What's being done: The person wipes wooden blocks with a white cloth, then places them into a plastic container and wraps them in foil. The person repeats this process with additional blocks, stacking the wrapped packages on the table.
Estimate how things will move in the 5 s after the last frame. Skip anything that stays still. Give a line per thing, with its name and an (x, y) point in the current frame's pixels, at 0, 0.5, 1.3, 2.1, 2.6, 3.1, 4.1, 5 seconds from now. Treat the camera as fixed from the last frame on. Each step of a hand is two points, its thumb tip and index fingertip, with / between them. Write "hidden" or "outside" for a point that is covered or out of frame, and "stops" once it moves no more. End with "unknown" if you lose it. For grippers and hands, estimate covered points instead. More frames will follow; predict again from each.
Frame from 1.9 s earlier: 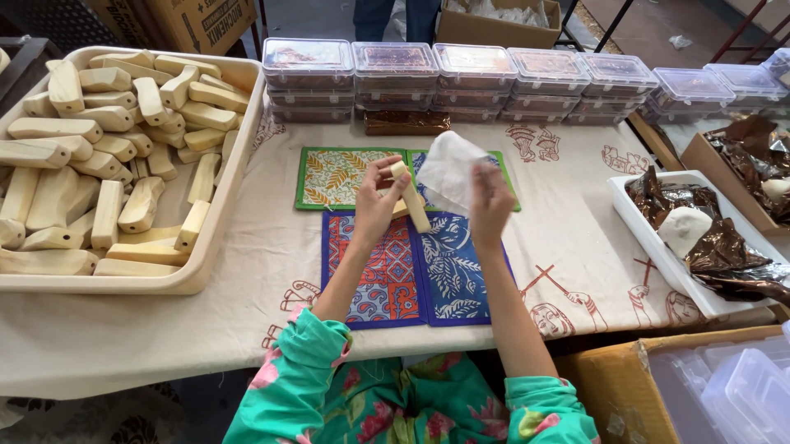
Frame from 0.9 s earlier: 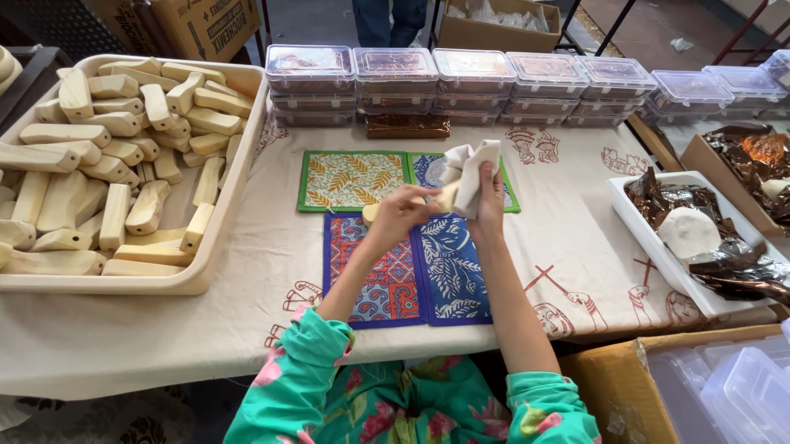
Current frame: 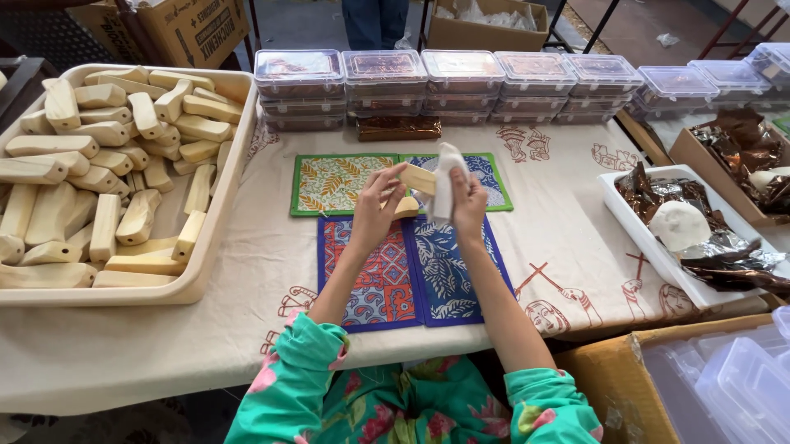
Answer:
white cloth: (447, 181) (455, 174) (438, 178) (414, 195) (466, 174) (423, 185) (457, 173) (423, 199)
pale wooden block: (418, 179) (452, 212) (413, 192) (395, 162) (458, 209) (421, 179) (436, 209) (436, 209)
pale wooden block: (405, 207) (405, 207) (405, 207) (405, 207) (405, 207) (405, 207) (396, 199) (423, 174)
left hand: (405, 187)/(406, 162) (447, 234)/(425, 168) (416, 195)/(404, 178) (413, 204)/(359, 154) (446, 233)/(453, 211) (429, 220)/(391, 160) (403, 208)/(391, 190) (429, 208)/(404, 176)
right hand: (450, 172)/(441, 179) (479, 170)/(462, 169) (459, 169)/(440, 171) (417, 187)/(411, 177) (479, 173)/(467, 172) (437, 182)/(425, 172) (461, 173)/(457, 182) (436, 184)/(431, 177)

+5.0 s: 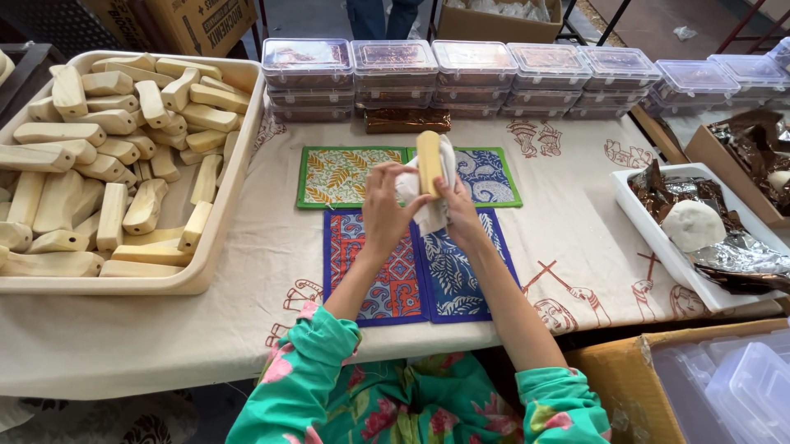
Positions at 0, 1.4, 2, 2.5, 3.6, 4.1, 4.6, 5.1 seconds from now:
white cloth: (428, 191) (427, 180) (463, 176) (436, 180) (425, 203) (432, 199) (428, 193) (440, 207)
pale wooden block: (430, 164) (442, 182) (444, 188) (437, 191) (413, 181) (432, 188) (424, 156) (435, 183)
left hand: (434, 200)/(409, 167) (451, 224)/(408, 156) (435, 208)/(434, 169) (448, 226)/(426, 168) (413, 178)/(417, 165) (425, 188)/(423, 166) (439, 218)/(410, 150) (435, 202)/(423, 156)
right hand: (441, 176)/(437, 169) (454, 169)/(441, 159) (473, 167)/(462, 171) (450, 173)/(455, 167) (417, 195)/(414, 180) (439, 175)/(426, 182) (433, 177)/(426, 173) (450, 172)/(433, 181)

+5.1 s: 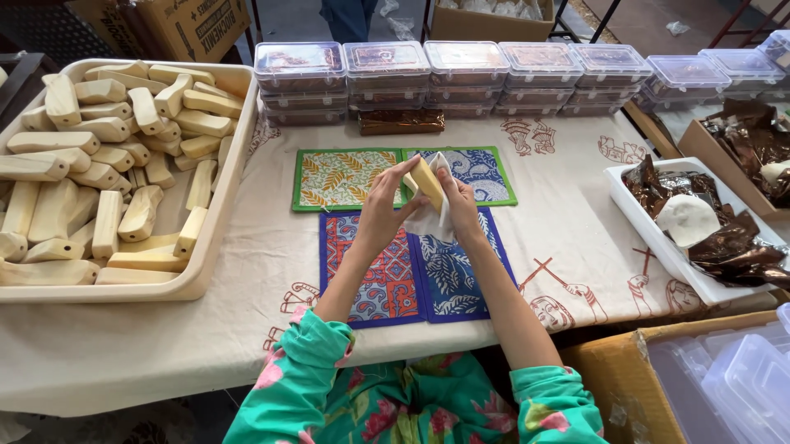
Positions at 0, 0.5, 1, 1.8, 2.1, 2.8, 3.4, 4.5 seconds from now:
white cloth: (434, 207) (474, 179) (446, 168) (474, 176) (440, 171) (433, 184) (392, 172) (259, 187)
pale wooden block: (427, 184) (461, 207) (456, 193) (464, 202) (444, 190) (407, 188) (418, 217) (406, 200)
left hand: (428, 202)/(415, 157) (452, 231)/(450, 207) (452, 235)/(453, 193) (445, 226)/(453, 201) (446, 233)/(430, 172) (428, 221)/(400, 165) (407, 183)/(376, 166) (308, 186)/(299, 176)
right hand: (443, 172)/(427, 181) (505, 167)/(482, 165) (485, 167)/(456, 162) (499, 166)/(487, 166) (465, 165)/(448, 169) (432, 174)/(431, 182) (429, 182)/(398, 172) (395, 219)/(410, 182)

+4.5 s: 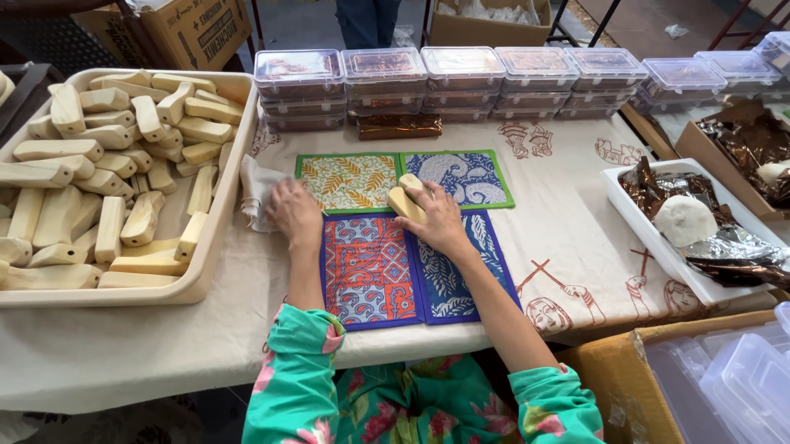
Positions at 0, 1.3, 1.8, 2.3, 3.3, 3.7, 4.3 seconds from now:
pale wooden block: (413, 186) (409, 178) (412, 192) (414, 197) (421, 207) (412, 210) (412, 210)
left hand: (308, 192)/(299, 182) (402, 191)/(394, 181) (408, 196)/(396, 184) (412, 199)/(388, 179) (406, 220)/(398, 191) (398, 215)/(390, 184) (396, 216)/(393, 180)
right hand: (394, 223)/(409, 186) (418, 192)/(408, 174) (415, 202)/(416, 169) (418, 205)/(417, 174) (420, 202)/(423, 175) (423, 211)/(422, 181) (425, 212)/(423, 182)

